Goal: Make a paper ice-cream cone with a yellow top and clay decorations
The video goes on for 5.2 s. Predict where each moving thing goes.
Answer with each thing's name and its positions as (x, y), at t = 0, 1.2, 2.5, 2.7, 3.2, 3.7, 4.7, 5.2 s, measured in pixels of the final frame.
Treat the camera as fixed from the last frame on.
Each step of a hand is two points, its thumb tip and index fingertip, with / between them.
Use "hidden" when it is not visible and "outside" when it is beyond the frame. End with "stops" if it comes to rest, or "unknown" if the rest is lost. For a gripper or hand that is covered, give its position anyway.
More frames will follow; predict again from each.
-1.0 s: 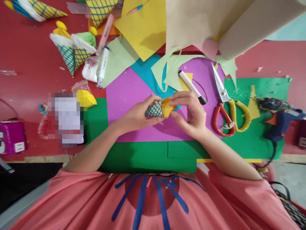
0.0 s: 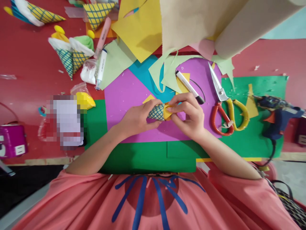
blue-checked paper cone with yellow folded top: (161, 112) (164, 111) (162, 103) (158, 101) (160, 104) (161, 106) (162, 105) (161, 103)
left hand: (158, 121)/(160, 104) (158, 119)/(159, 103) (157, 112)/(154, 97) (161, 111)/(153, 95) (165, 115)/(159, 102) (165, 118)/(158, 99) (165, 116)/(156, 99) (160, 111)/(154, 96)
right hand: (172, 111)/(168, 114) (172, 108)/(174, 110) (163, 111)/(164, 111) (173, 107)/(172, 105) (170, 107)/(174, 102) (170, 113)/(168, 113) (167, 109)/(166, 112) (165, 109)/(166, 111)

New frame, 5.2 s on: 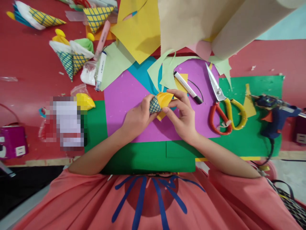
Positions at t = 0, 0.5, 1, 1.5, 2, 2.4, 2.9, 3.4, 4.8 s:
blue-checked paper cone with yellow folded top: (159, 103) (159, 102) (159, 103) (157, 101) (158, 103) (158, 103) (157, 103) (153, 99) (162, 110)
left hand: (159, 111)/(153, 97) (157, 110)/(151, 96) (160, 112)/(153, 97) (162, 111)/(157, 104) (164, 113)/(156, 103) (164, 113)/(156, 100) (163, 112)/(159, 104) (155, 106)/(164, 107) (155, 117)/(156, 105)
right hand: (163, 109)/(164, 110) (160, 110)/(162, 111) (159, 112)/(163, 111) (174, 104)/(169, 105) (162, 111)/(162, 109) (163, 111)/(161, 111) (167, 112)/(168, 111) (183, 93)/(179, 98) (163, 117)/(157, 100)

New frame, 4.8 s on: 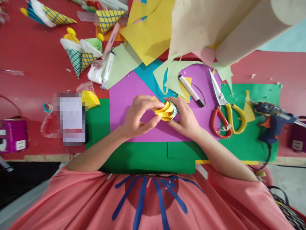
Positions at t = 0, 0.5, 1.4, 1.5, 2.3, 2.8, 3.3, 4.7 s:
blue-checked paper cone with yellow folded top: (167, 111) (171, 111) (164, 117) (162, 117) (161, 116) (161, 116) (160, 116) (161, 110)
left hand: (160, 117)/(162, 106) (159, 117)/(163, 108) (165, 128)/(169, 107) (166, 126)/(168, 107) (171, 126)/(172, 105) (170, 124)/(173, 106) (169, 124)/(173, 106) (166, 121)/(164, 102)
right hand: (166, 117)/(162, 101) (164, 120)/(165, 103) (163, 129)/(155, 120) (162, 128)/(154, 115) (171, 107)/(173, 108) (172, 107)/(173, 110) (171, 107)/(174, 106) (175, 105)/(175, 102)

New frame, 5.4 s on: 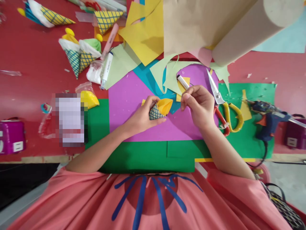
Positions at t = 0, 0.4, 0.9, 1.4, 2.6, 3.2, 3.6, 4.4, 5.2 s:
blue-checked paper cone with yellow folded top: (160, 109) (156, 104) (158, 98) (160, 101) (113, 85) stops
small plastic bag of yellow clay: (88, 97) (88, 97) (88, 97) (88, 97) (88, 97) (91, 97) (113, 90) (155, 105) (159, 109)
left hand: (165, 121)/(160, 103) (159, 103)/(163, 105) (160, 104)/(163, 98) (164, 111)/(162, 100) (136, 99)/(128, 80) (95, 103)/(91, 88) (123, 95)/(118, 79) (157, 105)/(149, 102) (161, 118)/(158, 123)
right hand: (182, 94)/(186, 98) (180, 94)/(181, 99) (179, 96)/(178, 105) (159, 119)/(167, 121) (164, 110)/(162, 107) (163, 115)/(159, 114) (156, 117)/(147, 108) (169, 105)/(167, 112) (163, 116)/(163, 123)

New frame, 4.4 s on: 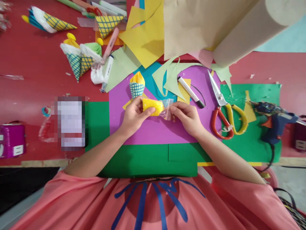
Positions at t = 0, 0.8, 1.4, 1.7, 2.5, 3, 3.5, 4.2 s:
small plastic bag of yellow clay: (155, 107) (159, 112) (157, 115) (155, 114) (156, 115) (154, 120) stops
small piece of yellow clay: hidden hidden hidden hidden hidden (166, 118) (169, 116) (172, 115)
left hand: (157, 107)/(149, 104) (162, 120)/(159, 126) (164, 126)/(163, 105) (163, 120)/(161, 108) (161, 119)/(161, 106) (161, 121)/(160, 117) (162, 119)/(160, 116) (161, 119)/(161, 113)
right hand: (170, 107)/(168, 114) (163, 119)/(163, 126) (168, 112)/(172, 121) (166, 112)/(173, 114) (163, 118)/(161, 110) (159, 126)/(160, 117) (163, 120)/(163, 118) (164, 117)/(161, 114)

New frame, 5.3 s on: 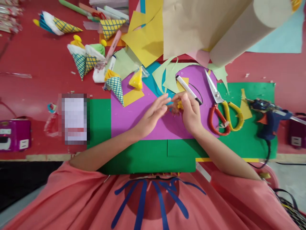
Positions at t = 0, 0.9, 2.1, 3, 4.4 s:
small piece of yellow clay: (180, 105) (162, 108) (159, 103) (160, 104) (160, 106)
left hand: (166, 106)/(171, 97) (166, 108)/(169, 106) (164, 104)/(163, 99) (160, 103)/(165, 101) (163, 102)/(165, 102)
right hand: (180, 95)/(170, 103) (167, 110)/(164, 109) (181, 101)/(185, 101) (175, 101)/(176, 112) (171, 106)/(169, 107)

